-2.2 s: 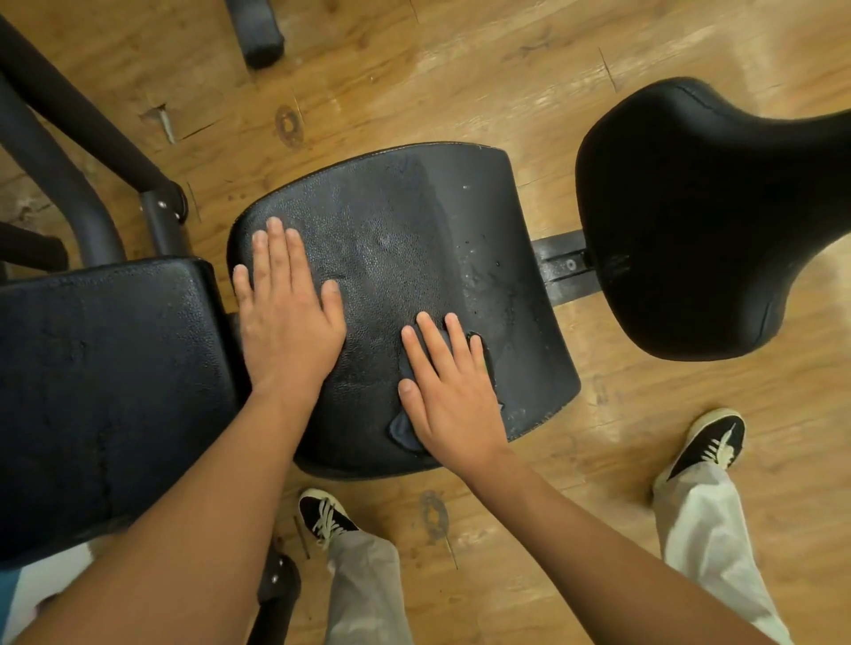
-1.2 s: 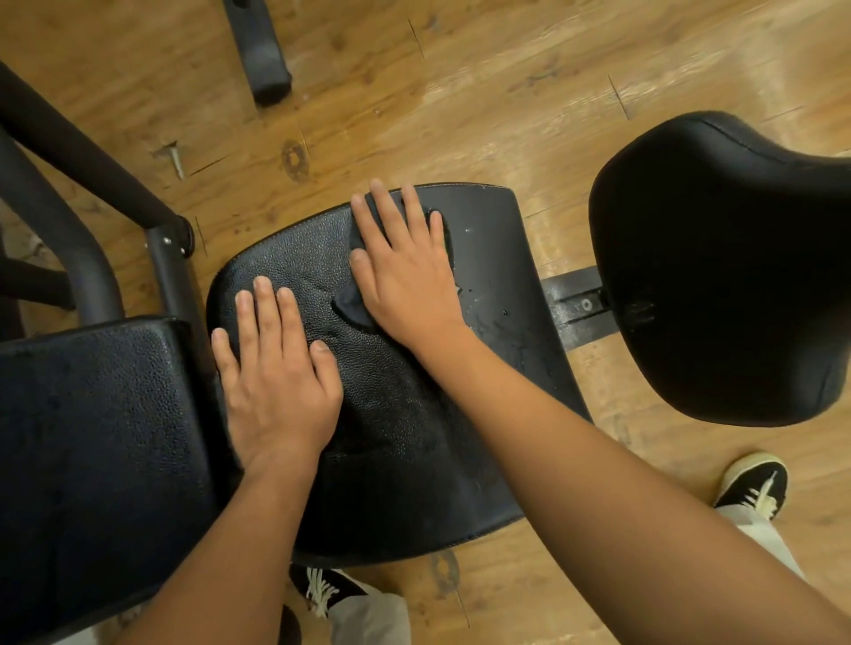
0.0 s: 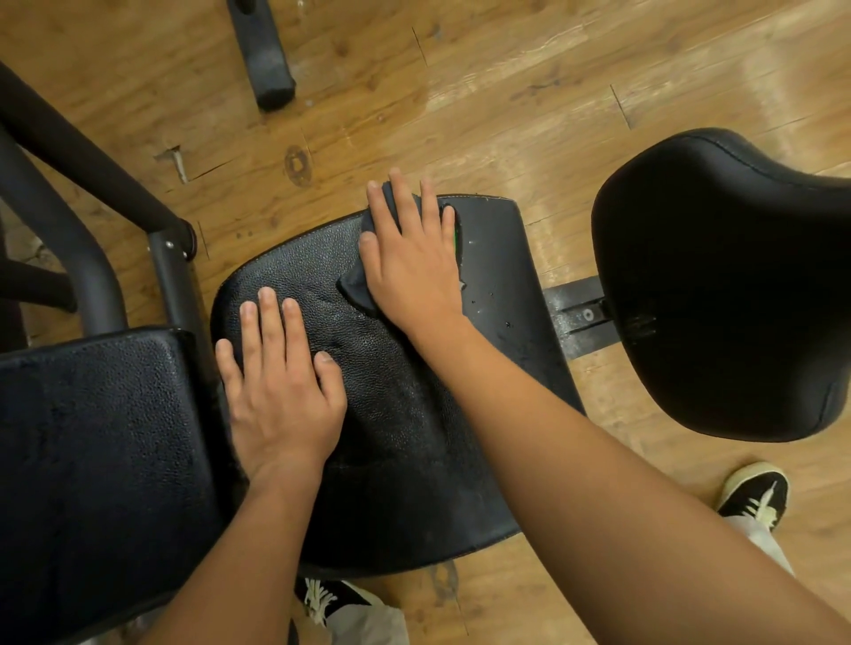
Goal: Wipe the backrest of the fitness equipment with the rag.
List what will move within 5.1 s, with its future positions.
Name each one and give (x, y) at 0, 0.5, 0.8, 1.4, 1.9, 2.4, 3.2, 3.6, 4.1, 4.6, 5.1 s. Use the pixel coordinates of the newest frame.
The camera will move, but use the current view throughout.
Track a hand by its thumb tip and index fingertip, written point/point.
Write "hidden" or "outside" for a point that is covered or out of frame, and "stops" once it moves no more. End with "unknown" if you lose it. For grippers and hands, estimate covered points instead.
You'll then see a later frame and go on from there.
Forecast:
dark blue-grey rag: (400, 250) (402, 268) (417, 342) (429, 353) (441, 389) (469, 480) (414, 235) (431, 260) (428, 258) (423, 310) (439, 367)
right hand: (370, 236)/(379, 189) (371, 254)/(377, 204) (387, 318)/(392, 267) (396, 334)/(397, 282) (411, 373)/(413, 322) (439, 463)/(438, 411) (387, 218)/(399, 175) (405, 245)/(413, 201) (399, 243)/(406, 197) (394, 292)/(398, 244) (407, 346)/(410, 297)

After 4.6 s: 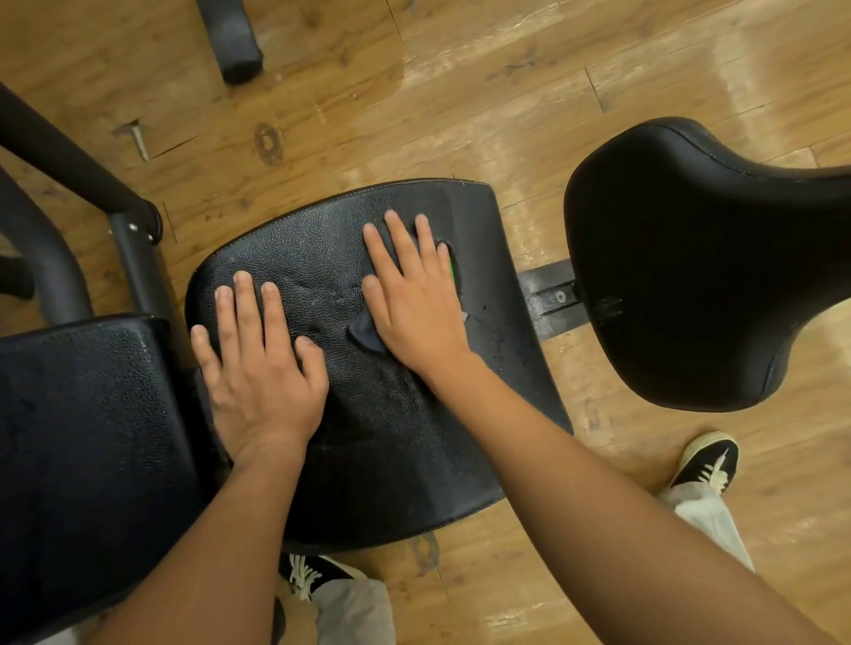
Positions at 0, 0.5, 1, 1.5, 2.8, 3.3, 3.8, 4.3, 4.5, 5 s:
dark blue-grey rag: (402, 294) (418, 350) (432, 375) (436, 404) (464, 463) (457, 442) (406, 231) (414, 265) (421, 299) (437, 328)
left hand: (295, 341)/(253, 286) (297, 341)/(254, 286) (295, 340)/(254, 286) (295, 340)/(254, 286) (293, 340)/(255, 286) (294, 338)/(258, 287) (293, 337)/(259, 287) (293, 338)/(259, 287) (294, 336)/(262, 282) (336, 332)/(275, 286)
right hand: (372, 277)/(375, 229) (386, 330)/(388, 281) (402, 357)/(402, 308) (406, 385)/(407, 335) (435, 447)/(436, 397) (428, 425)/(427, 376) (378, 213)/(382, 167) (386, 249)/(390, 202) (394, 276)/(396, 228) (411, 320)/(408, 273)

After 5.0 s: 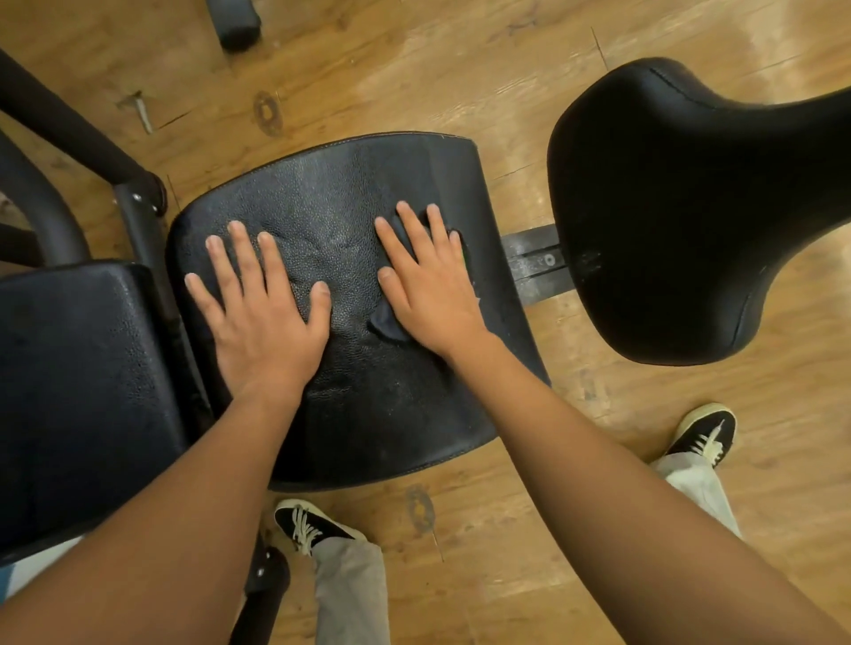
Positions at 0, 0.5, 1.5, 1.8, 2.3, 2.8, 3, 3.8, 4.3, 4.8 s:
dark blue-grey rag: (415, 282) (432, 340) (433, 347) (406, 270) (390, 168) (395, 200) (393, 179) (414, 247) (411, 230) (431, 262)
right hand: (388, 273)/(386, 227) (402, 330)/(400, 284) (401, 340)/(403, 293) (374, 257)/(376, 209) (358, 149)/(364, 103) (363, 182)/(365, 133) (363, 161)/(369, 114) (386, 229)/(394, 182) (387, 212)/(398, 167) (408, 255)/(421, 211)

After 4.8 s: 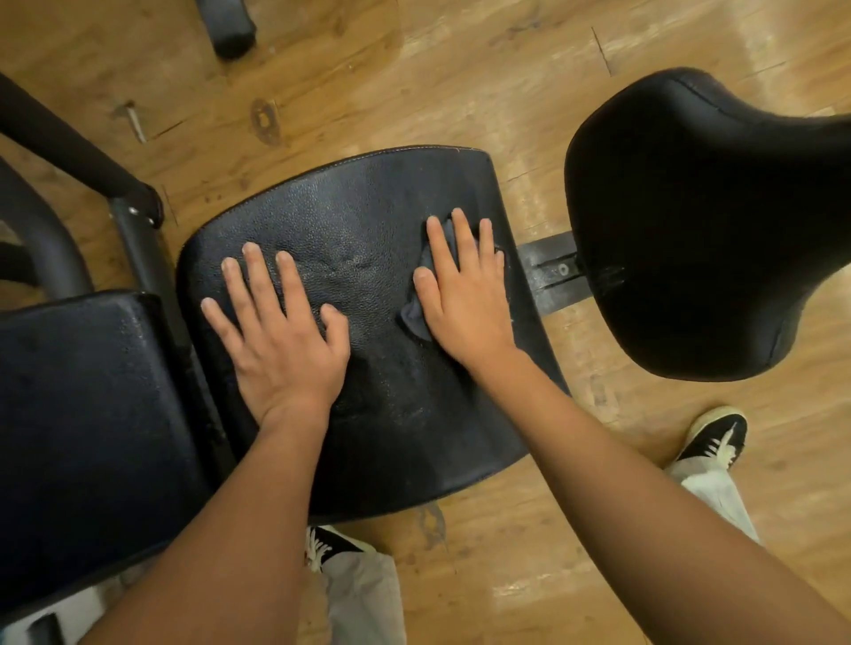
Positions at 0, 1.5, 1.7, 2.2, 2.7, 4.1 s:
dark blue-grey rag: (449, 281) (437, 209) (446, 249) (438, 191) (443, 207) (445, 192)
right hand: (426, 274)/(438, 227) (415, 202)/(423, 154) (422, 238)/(428, 189) (413, 172)/(423, 128) (419, 196)/(426, 150) (420, 176)/(424, 128)

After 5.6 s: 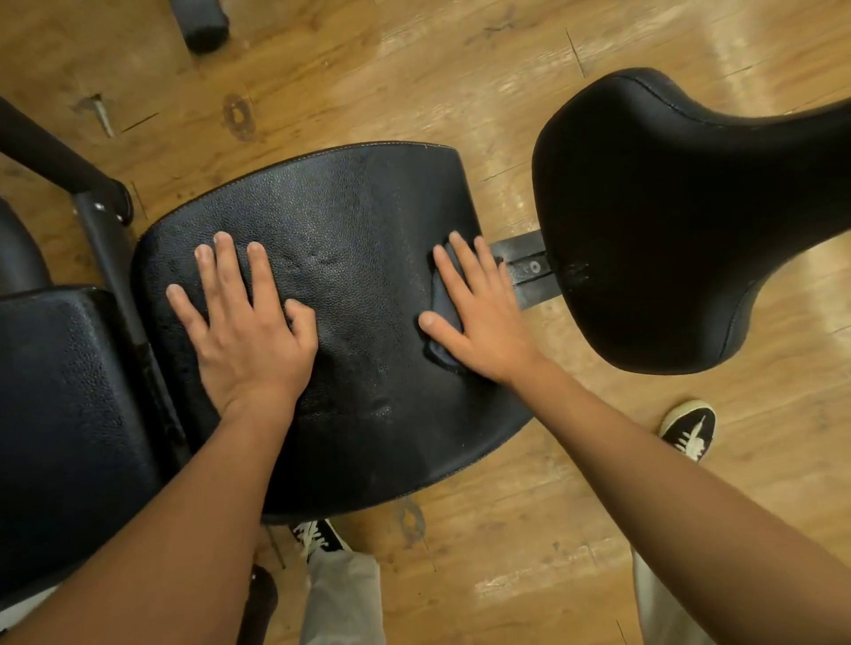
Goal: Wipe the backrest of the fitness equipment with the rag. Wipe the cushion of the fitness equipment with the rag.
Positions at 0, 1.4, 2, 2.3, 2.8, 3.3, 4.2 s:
dark blue-grey rag: (459, 306) outside hidden hidden hidden hidden hidden

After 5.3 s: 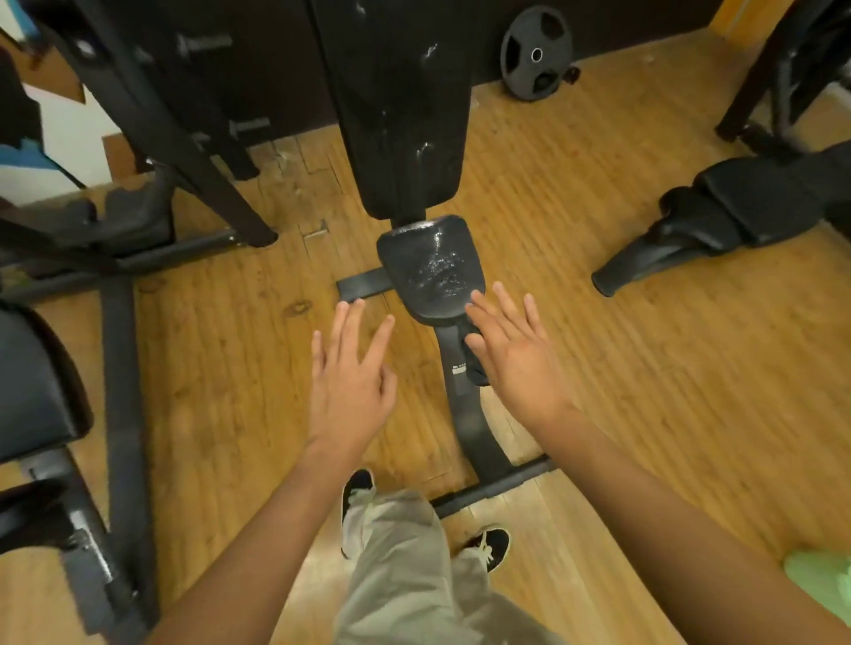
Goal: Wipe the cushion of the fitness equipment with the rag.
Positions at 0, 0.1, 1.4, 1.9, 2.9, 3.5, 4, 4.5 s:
dark blue-grey rag: (476, 355) (473, 324) (393, 239) (396, 242) (398, 248) (394, 254) hidden hidden
left hand: (379, 371)/(382, 320) (382, 344)/(383, 298) (402, 252)/(394, 242) (405, 245)/(391, 236) (399, 245)/(385, 226) (392, 243)/(384, 225) stops
right hand: (475, 336)/(477, 309) (470, 302)/(471, 280) (419, 233)/(414, 237) (427, 240)/(422, 230) stops

